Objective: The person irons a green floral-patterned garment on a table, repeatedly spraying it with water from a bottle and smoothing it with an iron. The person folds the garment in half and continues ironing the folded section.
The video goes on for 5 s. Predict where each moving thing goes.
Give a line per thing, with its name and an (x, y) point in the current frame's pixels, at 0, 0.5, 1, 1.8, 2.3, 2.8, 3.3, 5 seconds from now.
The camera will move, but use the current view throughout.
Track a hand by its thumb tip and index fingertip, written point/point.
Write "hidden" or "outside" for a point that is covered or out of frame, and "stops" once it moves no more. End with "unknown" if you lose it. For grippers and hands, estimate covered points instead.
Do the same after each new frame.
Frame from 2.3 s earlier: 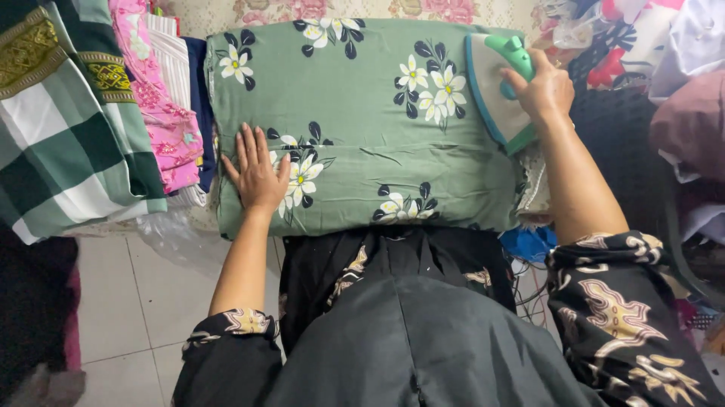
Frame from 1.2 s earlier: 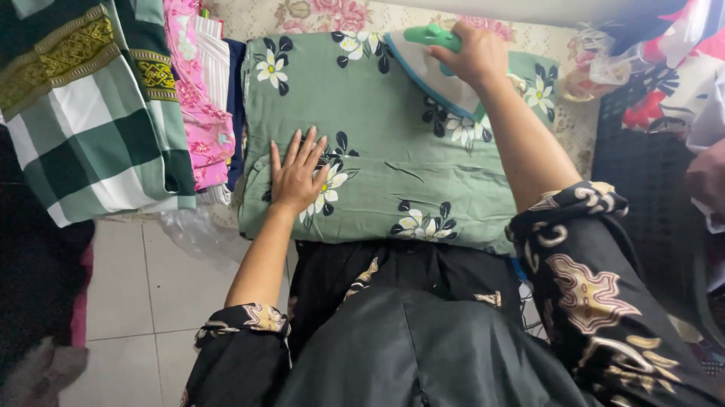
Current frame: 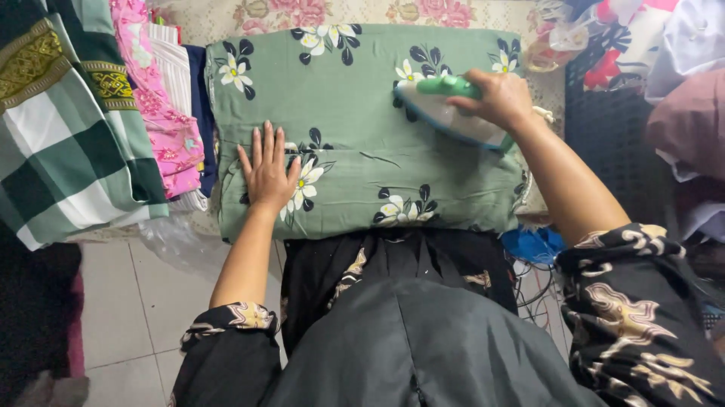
green and white iron: (453, 110) (487, 78) (548, 127) (568, 134) stops
green floral garment: (368, 130) (368, 130) (368, 130) (368, 130) (368, 130) (368, 130) (377, 133) (357, 58)
left hand: (299, 157)/(281, 128) (299, 159)/(281, 129) (299, 158)/(281, 126) (298, 157)/(281, 126) (299, 157)/(281, 127) (263, 227)/(221, 228) (235, 217)/(228, 215) (47, 48)/(51, 19)
right hand: (447, 97)/(468, 81) (483, 49)/(512, 48) (551, 103)/(574, 100) (512, 157)/(518, 139) (481, 165)/(482, 152) (495, 226)/(519, 217) (506, 203)/(514, 199) (669, 52)/(670, 60)

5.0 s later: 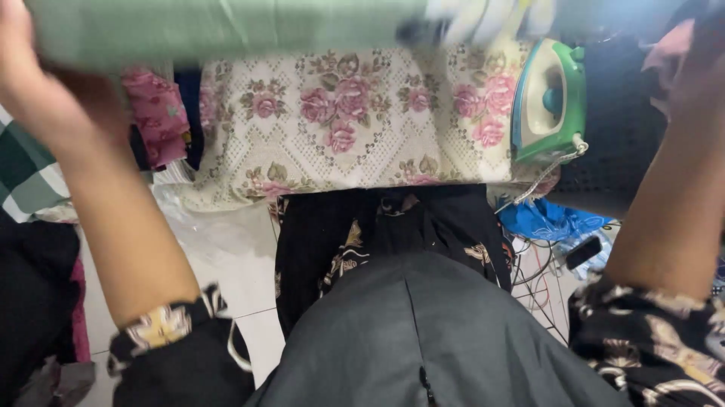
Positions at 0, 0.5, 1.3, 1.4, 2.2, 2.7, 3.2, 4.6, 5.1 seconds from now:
green floral garment: (340, 23) (362, 116) (359, 117) (359, 117) (375, 138) (373, 147) (373, 154) (365, 88) (369, 97)
left hand: (13, 4)/outside (221, 214)/(224, 206) (265, 72)/(257, 47) (265, 65)/(257, 39) (291, 61)/(316, 34) (218, 126)/(236, 110) (240, 137)/(249, 120) (240, 158)/(231, 119) (234, 181)/(241, 160)
right hand: (663, 6)/(664, 14) (507, 193)/(501, 184) (455, 51)/(468, 26) (452, 48)/(464, 6) (521, 86)/(514, 75) (519, 126)/(507, 111) (490, 120)/(487, 107) (489, 159)/(483, 129) (510, 152)/(486, 136)

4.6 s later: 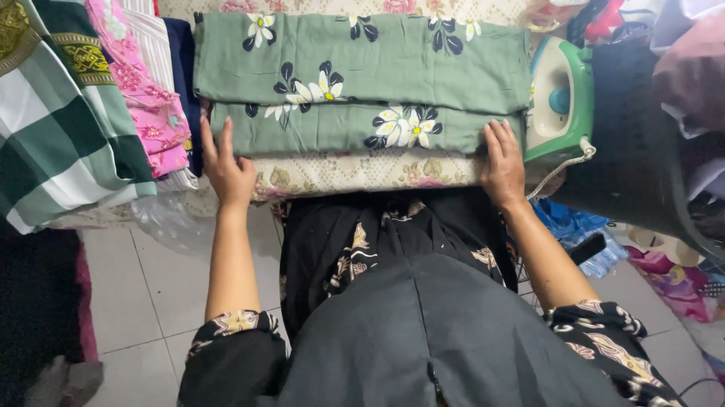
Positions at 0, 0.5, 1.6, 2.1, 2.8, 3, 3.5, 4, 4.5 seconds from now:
clear spray bottle with pink nozzle: (552, 14) (552, 14) outside outside (535, 57) (528, 93) (506, 145) (498, 156) (501, 152)
left hand: (238, 157)/(228, 118) (233, 180)/(240, 159) (280, 101)/(263, 74) (279, 109)/(263, 82) (282, 108)/(266, 82) (280, 108)/(265, 81) (282, 106)/(264, 79) (254, 142)/(234, 121) (255, 142)/(235, 121)
right hand: (491, 155)/(485, 125) (513, 148)/(489, 132) outside outside outside (547, 37)/(560, 2) (503, 91)/(499, 88) (494, 106)/(503, 105) (495, 105)/(500, 100)

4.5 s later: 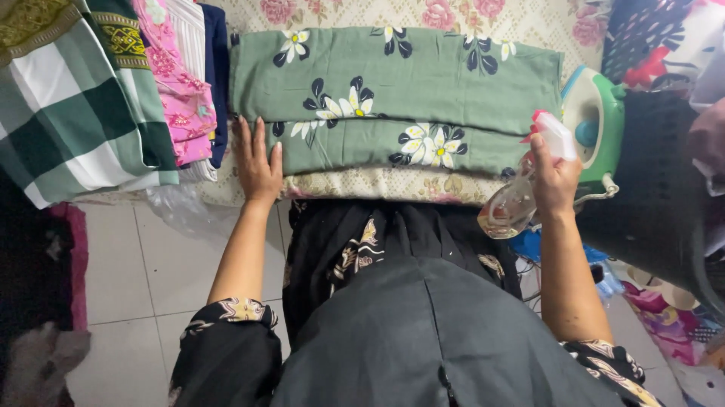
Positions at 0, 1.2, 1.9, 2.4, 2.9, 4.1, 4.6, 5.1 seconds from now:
green and white iron: (590, 124) (590, 124) (590, 124) (590, 124) (590, 124) (545, 111) (543, 136) (540, 131)
clear spray bottle with pink nozzle: (527, 183) (482, 204) (548, 188) (532, 87) (520, 9) stops
left hand: (279, 143)/(262, 120) (249, 121)/(236, 91) (391, 135)/(389, 104) stops
right hand: (530, 139)/(535, 134) (466, 143)/(463, 120) (535, 120)/(553, 122) unknown

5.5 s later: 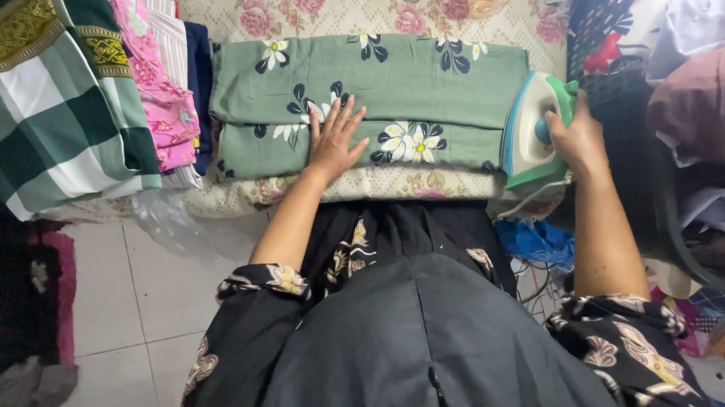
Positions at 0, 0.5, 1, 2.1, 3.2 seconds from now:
green and white iron: (538, 130) (465, 97) (440, 99) (443, 102) (414, 126)
left hand: (366, 137)/(363, 106) (293, 130)/(283, 104) (293, 129)/(280, 102) (334, 128)/(322, 95) (330, 123)/(325, 97)
right hand: (552, 110)/(581, 87) (465, 81)/(482, 49) (448, 88)/(464, 53) (448, 80)/(461, 52) (405, 130)/(432, 109)

